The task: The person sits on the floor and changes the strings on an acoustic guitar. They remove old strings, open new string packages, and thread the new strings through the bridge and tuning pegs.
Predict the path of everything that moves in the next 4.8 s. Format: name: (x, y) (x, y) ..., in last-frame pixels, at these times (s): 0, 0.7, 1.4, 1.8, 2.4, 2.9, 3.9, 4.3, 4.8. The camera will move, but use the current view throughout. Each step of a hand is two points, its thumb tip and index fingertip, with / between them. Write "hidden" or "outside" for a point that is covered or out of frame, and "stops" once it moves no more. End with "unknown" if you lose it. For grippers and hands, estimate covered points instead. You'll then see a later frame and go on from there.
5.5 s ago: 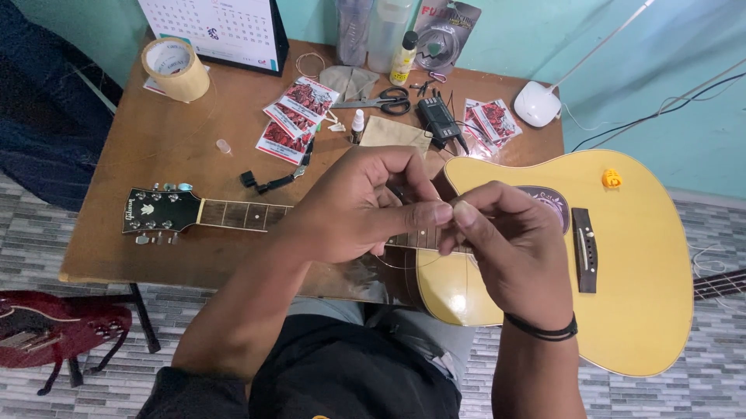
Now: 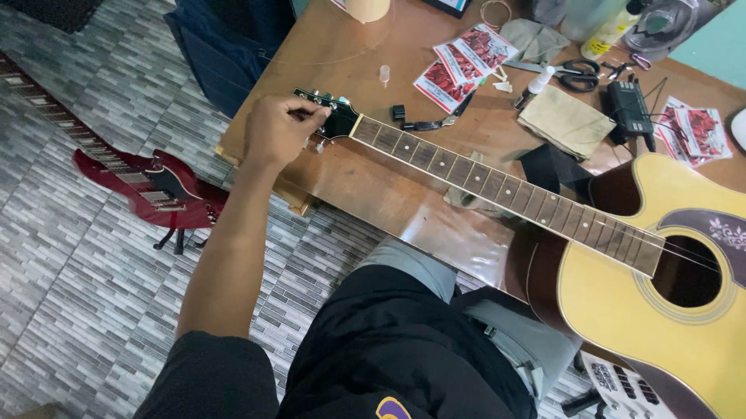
long thin guitar string: (513, 186) (534, 197) (500, 181) (507, 177) (506, 174) (522, 183) (614, 192) outside outside
left hand: (324, 111)/(322, 109) (327, 106)/(321, 106) (293, 78)/(285, 95) (293, 83)/(289, 94) (293, 80)/(289, 91) (309, 85)/(299, 92) (428, 47)/(433, 34) outside outside

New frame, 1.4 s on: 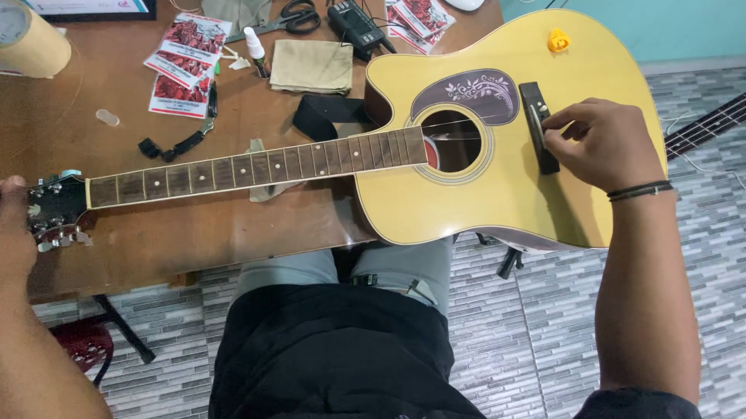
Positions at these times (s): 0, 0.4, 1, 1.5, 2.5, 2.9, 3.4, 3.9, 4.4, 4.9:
long thin guitar string: (286, 157) (295, 147) (288, 146) (294, 151) (348, 118) (551, 118) (556, 119) (312, 86) (92, 110) (6, 178)
left hand: (13, 180)/(25, 201) (26, 184)/(37, 195) (17, 182)/(27, 194) (14, 185)/(9, 198) (73, 83)/(73, 66) (533, 131)/(527, 119) (541, 131)/(537, 114) (244, 105)/(254, 103) outside/(26, 146) outside
right hand: (548, 137)/(545, 132) (543, 117)/(551, 122) (536, 121)/(543, 128) (534, 123)/(540, 125) (541, 106)/(543, 102) (559, 133)/(578, 121) (562, 123)/(591, 113) (376, 75)/(381, 71) (175, 97)/(181, 88) (135, 130)/(147, 124)

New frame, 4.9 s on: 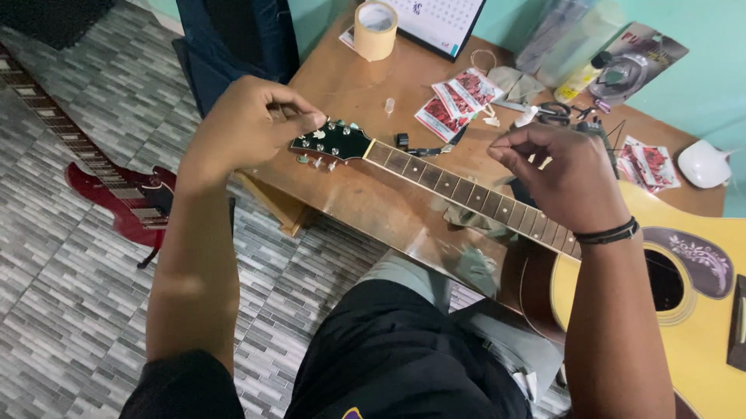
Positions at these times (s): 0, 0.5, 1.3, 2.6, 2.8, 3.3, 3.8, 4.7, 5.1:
long thin guitar string: (408, 133) (504, 160) (704, 238) (642, 223) (633, 221) (564, 202) (431, 131) (457, 137) (583, 156)
left hand: (324, 118)/(325, 120) (360, 122)/(355, 132) (617, 176)/(605, 183) (562, 168)/(545, 171) (544, 158)/(523, 160) (461, 143)/(455, 135) (426, 127)/(421, 126) (376, 97)/(373, 93) outside
right hand: (496, 150)/(500, 150) (643, 199)/(651, 201) outside outside outside (700, 287)/(699, 281) (441, 139)/(441, 142) (525, 180)/(519, 181) outside

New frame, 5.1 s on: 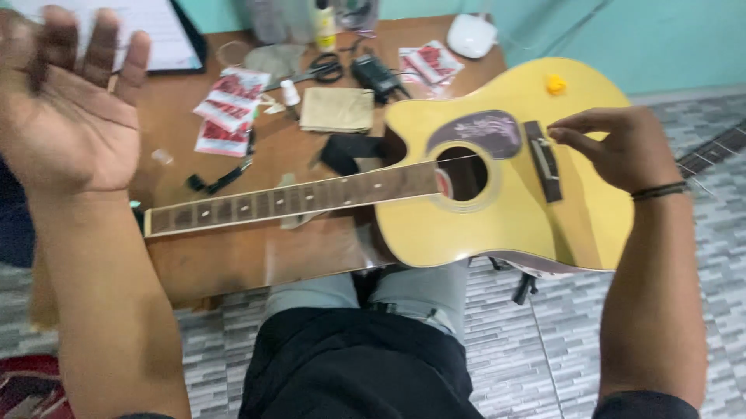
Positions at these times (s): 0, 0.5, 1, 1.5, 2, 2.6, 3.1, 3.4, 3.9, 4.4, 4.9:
long thin guitar string: (350, 105) (415, 105) (478, 86) (380, 25) (290, 53) (416, 28) (407, 26) (358, 31) hidden hidden hidden
left hand: (32, 45)/(45, 33) (261, 49)/(263, 68) (443, 99)/(446, 52) outside outside/(244, 22) outside/(328, 2) outside/(386, 8) (282, 12)/(279, 7) (217, 76)/(199, 93) (226, 103)/(199, 97) (218, 107)/(199, 105)
right hand: (552, 135)/(555, 132) (549, 144)/(539, 140) (518, 102)/(519, 90) (379, 64)/(374, 59) (311, 94)/(313, 97) outside (425, 31)/(439, 35) (435, 60)/(428, 41) (336, 30)/(348, 22) (228, 55)/(247, 57) (234, 58)/(242, 64)

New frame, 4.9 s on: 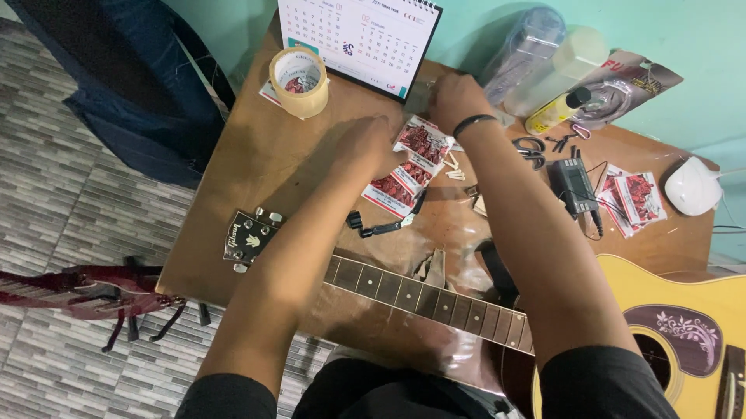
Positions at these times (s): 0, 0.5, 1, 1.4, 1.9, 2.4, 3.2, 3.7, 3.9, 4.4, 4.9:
small coiled guitar string: (427, 95) (427, 104) (439, 108) stops
red and white string packet: (424, 141) (424, 141) (427, 143) (425, 141) (424, 140) (423, 140) (429, 130) (490, 189) (507, 221) (615, 334) (659, 362)
left hand: (408, 154)/(387, 140) (400, 164)/(392, 148) (402, 152)/(396, 151) (387, 138)/(389, 146) (405, 154)/(385, 140) (399, 154)/(388, 146) (415, 149)/(403, 130) (469, 198)/(488, 173) (479, 223)/(519, 185) (608, 331)/(627, 279) (642, 347)/(648, 311)
right hand: (440, 102)/(444, 110) (441, 110)/(440, 103) (456, 98)/(455, 108) (454, 108)/(451, 107) (464, 103)/(456, 99) (446, 118)/(450, 109) (438, 140)/(453, 137) (510, 201)/(506, 153) (553, 229)/(546, 158) (732, 315)/(679, 305) outside/(745, 399)

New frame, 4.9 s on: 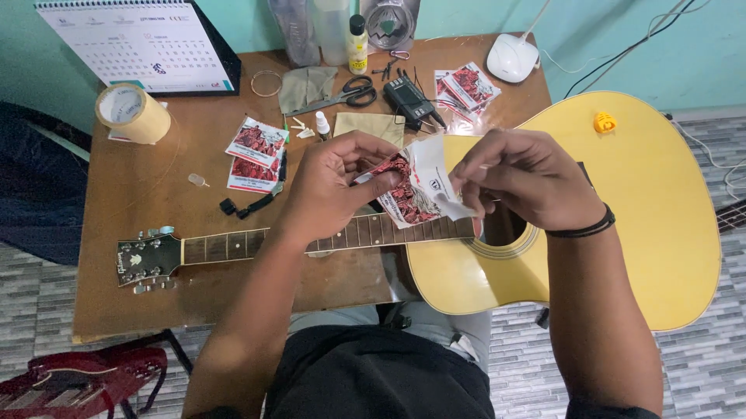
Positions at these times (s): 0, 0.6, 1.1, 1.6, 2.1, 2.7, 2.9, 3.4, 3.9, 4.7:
red and white string packet: (417, 186) (427, 183) (332, 141) (363, 116) (400, 121) (490, 77) (479, 67) (476, 71) (477, 81) (477, 81)
coiled bronze guitar string: hidden hidden (471, 131) (520, 135) (525, 144) (534, 105) (512, 89) (521, 92) (535, 96) (664, 260)
small white-topped spray bottle: (323, 126) (323, 126) (323, 126) (323, 126) (323, 126) (323, 126) (325, 118) (331, 97) (326, 114) (386, 129)
left hand: (399, 180)/(396, 151) (410, 183)/(401, 148) (322, 137)/(319, 118) (350, 113)/(346, 111) (392, 107)/(385, 106) (447, 70)/(434, 71) (350, 85)/(340, 79) (334, 114)/(323, 96) (337, 122)/(329, 110) (600, 199)/(596, 190)
right hand: (471, 176)/(460, 176) (449, 182)/(455, 154) (500, 112)/(508, 109) (541, 112)/(547, 113) (551, 118)/(554, 124) (512, 68)/(510, 70) (499, 54)/(499, 66) (496, 61)/(502, 64) (562, 61)/(567, 52) (721, 250)/outside

